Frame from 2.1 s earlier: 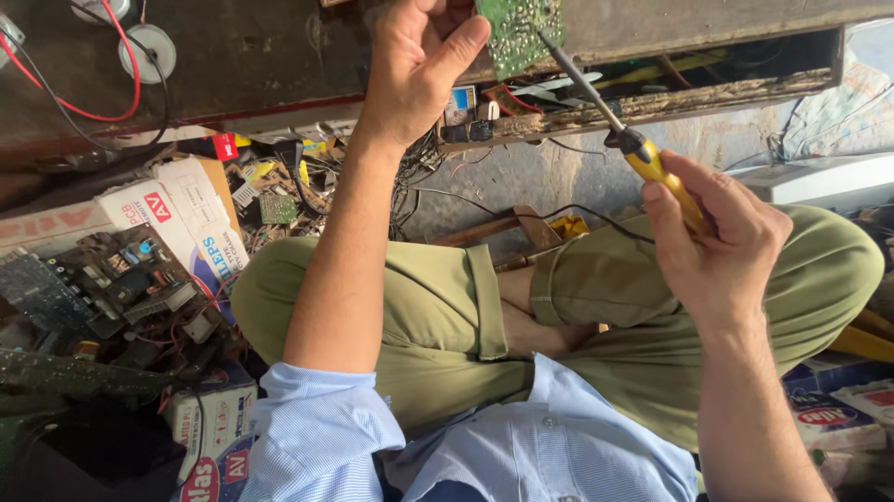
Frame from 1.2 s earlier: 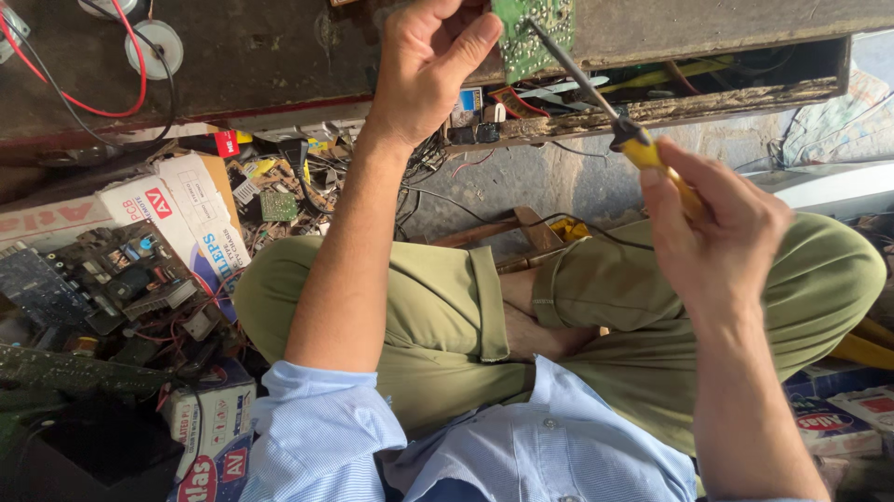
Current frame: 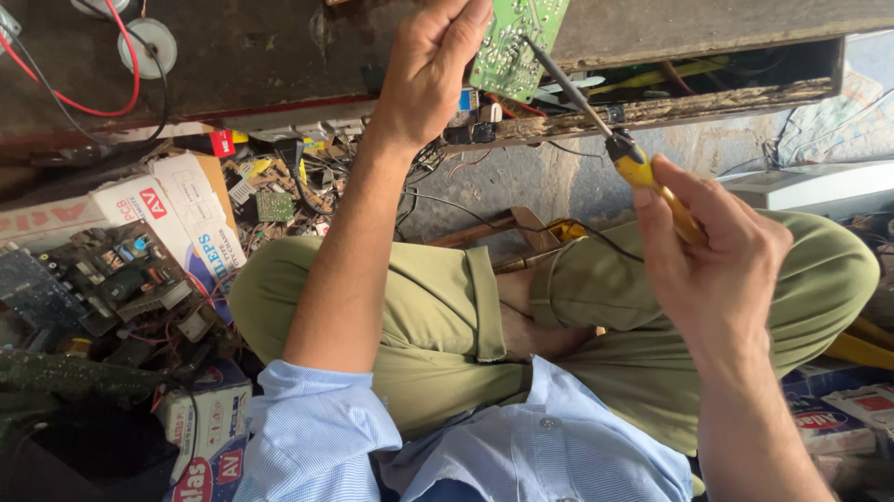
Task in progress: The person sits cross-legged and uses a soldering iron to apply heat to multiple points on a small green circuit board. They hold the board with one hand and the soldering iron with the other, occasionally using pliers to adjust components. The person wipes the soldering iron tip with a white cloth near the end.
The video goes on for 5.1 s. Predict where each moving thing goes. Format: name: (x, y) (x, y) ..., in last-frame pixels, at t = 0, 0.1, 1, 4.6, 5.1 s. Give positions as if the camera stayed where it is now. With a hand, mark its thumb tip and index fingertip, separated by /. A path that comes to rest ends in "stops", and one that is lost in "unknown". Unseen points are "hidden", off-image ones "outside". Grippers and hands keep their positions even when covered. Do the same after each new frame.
yellow-handled soldering iron: (629, 158) (684, 167) (612, 152) hidden hidden
left hand: (479, 9)/(488, 36) (478, 13)/(493, 37) (480, 13)/outside unknown
right hand: (664, 199)/(674, 175) (713, 219)/(725, 195) (592, 152)/(599, 144) (575, 169)/(571, 158) (565, 172)/(580, 150)

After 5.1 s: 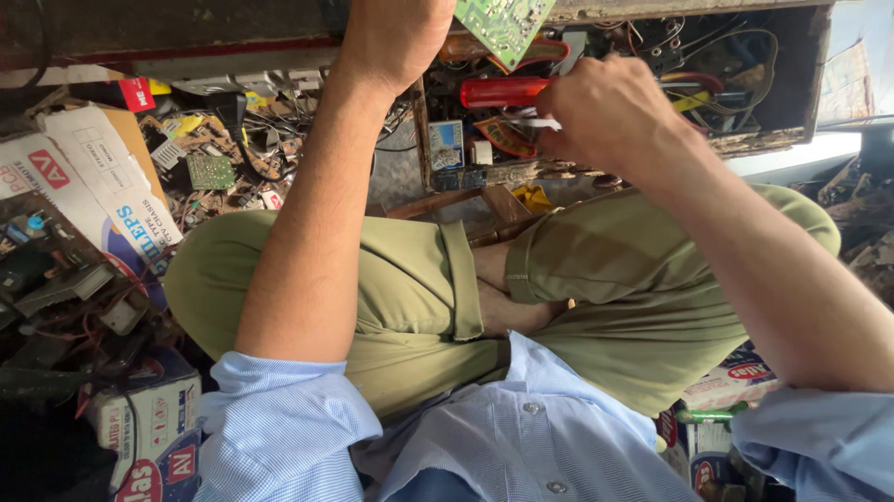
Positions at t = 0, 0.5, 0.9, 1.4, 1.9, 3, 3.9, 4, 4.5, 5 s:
small green circuit board: hidden (520, 3) (515, 1) (513, 7) outside outside outside outside outside outside
metal tweezers: (545, 123) (629, 74) (569, 57) (564, 36) (577, 43) (616, 60) (620, 51) (598, 63) (595, 61) (690, 75)
right hand: (544, 139)/(560, 115) (632, 97)/(632, 50) (569, 64)/(577, 38) (561, 34)/(565, 18) (584, 45)/(589, 30) (602, 41)/(609, 25) (600, 34)/(605, 24) (589, 48)/(596, 37) (612, 69)/(617, 58) (697, 90)/(692, 65)

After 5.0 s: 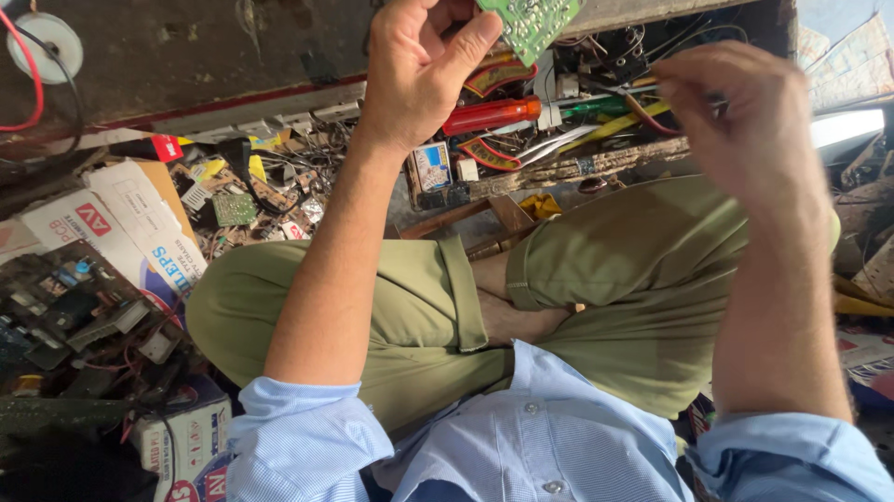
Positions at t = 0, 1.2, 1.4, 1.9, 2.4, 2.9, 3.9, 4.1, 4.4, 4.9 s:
small green circuit board: (531, 14) outside outside outside outside outside outside outside stops
yellow toothbrush: (612, 127) (605, 64) (594, 27) (567, 29) (561, 72) (584, 35) (566, 27) (581, 11) (544, 75) (623, 85)
left hand: (494, 27)/(491, 6) (503, 31)/outside (505, 35)/outside (502, 36)/outside (506, 29)/outside (501, 28)/outside (505, 27)/outside (506, 25)/outside (504, 25)/outside (501, 8)/outside
right hand: (665, 92)/(657, 68) (619, 99)/(623, 67) (612, 75)/(618, 21) (582, 76)/(573, 48) (579, 115)/(577, 80) (592, 108)/(592, 64) (578, 92)/(576, 43) (573, 85)/(570, 32) (580, 101)/(580, 54) (626, 120)/(644, 80)

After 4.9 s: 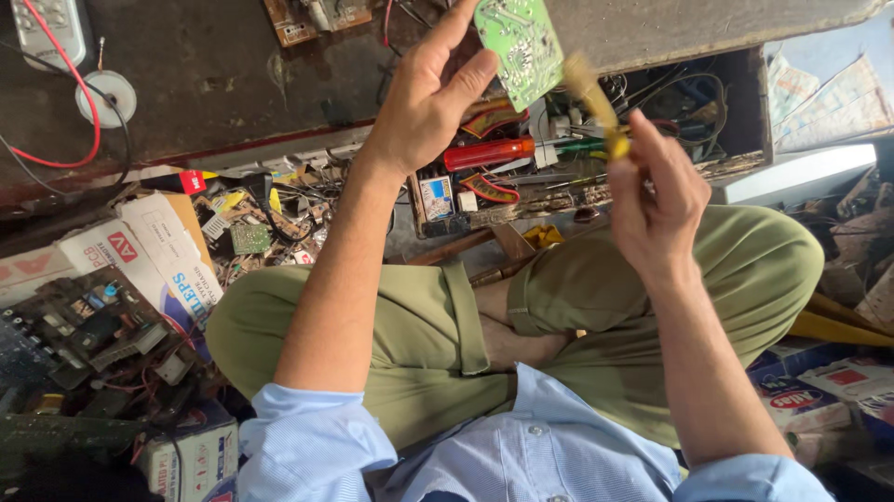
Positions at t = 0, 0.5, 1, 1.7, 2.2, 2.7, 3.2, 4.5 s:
small green circuit board: (520, 46) (468, 98) (481, 70) (483, 94) (480, 92) (468, 86) stops
wooden tool drawer: (592, 144) (592, 144) (592, 144) (592, 144) (592, 144) (592, 144) (593, 143) (598, 109)
yellow toothbrush: (609, 125) (585, 195) (585, 195) (585, 195) (585, 195) (591, 161) (569, 127) hidden
left hand: (497, 62)/outside (454, 39)/(478, 29) (414, 24)/outside (389, 22)/(486, 46) (394, 24)/(479, 45) (379, 34)/(469, 39) (374, 32)/(464, 39) (368, 21)/(465, 40)
right hand: (614, 156)/(627, 121) (472, 200)/(550, 66) (455, 143)/(532, 47) (454, 158)/(521, 79) (485, 165)/(531, 84) (604, 161)/(590, 136) (527, 231)/(635, 202) (568, 136)/(551, 152)

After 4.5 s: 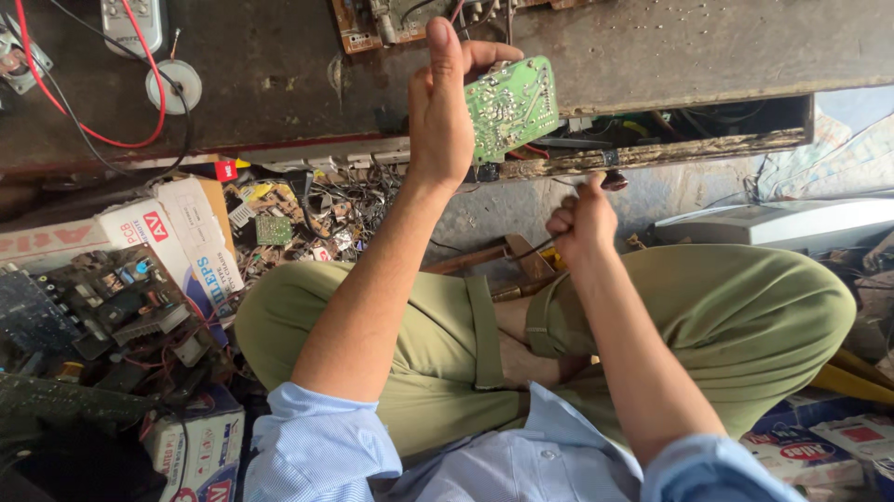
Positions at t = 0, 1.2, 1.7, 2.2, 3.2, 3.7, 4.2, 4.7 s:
small green circuit board: (511, 107) (542, 71) (540, 69) (540, 68) (540, 69) (545, 66) (546, 71) (552, 70)
yellow-handled soldering iron: hidden hidden (713, 192) (623, 201) (670, 199) (674, 206) (630, 189) (629, 184)
left hand: (433, 37)/(518, 63) (524, 85)/(515, 24) (513, 80)/(506, 17) (507, 74)/(502, 20) (508, 80)/(504, 30) (512, 54)/(515, 16) (507, 66)/(516, 36) (514, 55)/(528, 29)
right hand: (601, 162)/(582, 176) outside (720, 228)/(726, 204) (640, 232)/(653, 206) (698, 244)/(711, 217) (693, 236)/(714, 208) (648, 222)/(663, 196) (644, 211)/(649, 189)

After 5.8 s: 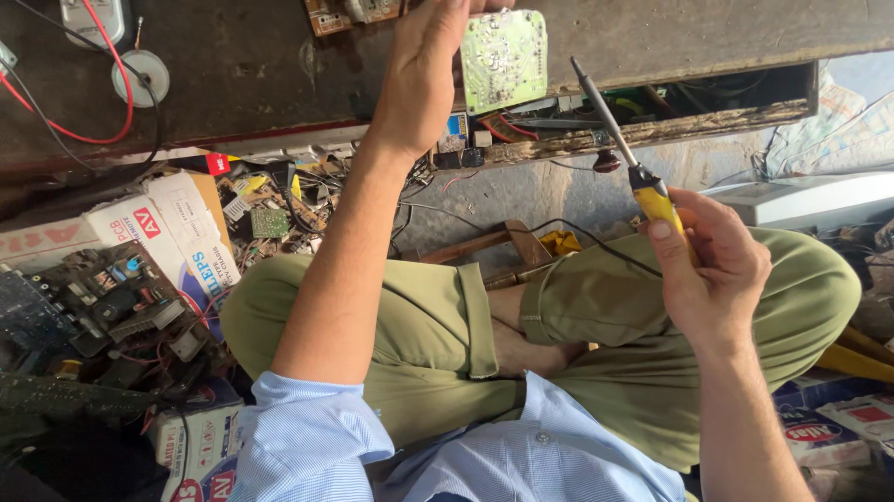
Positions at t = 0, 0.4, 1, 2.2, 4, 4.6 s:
yellow-handled soldering iron: (648, 190) (608, 178) (596, 167) (647, 185) (638, 179) (592, 178)
right hand: (660, 223)/(672, 193) (624, 211)/(632, 183) (616, 196)/(614, 172) (676, 219)/(685, 185) (664, 215)/(677, 189) (612, 202)/(613, 177)

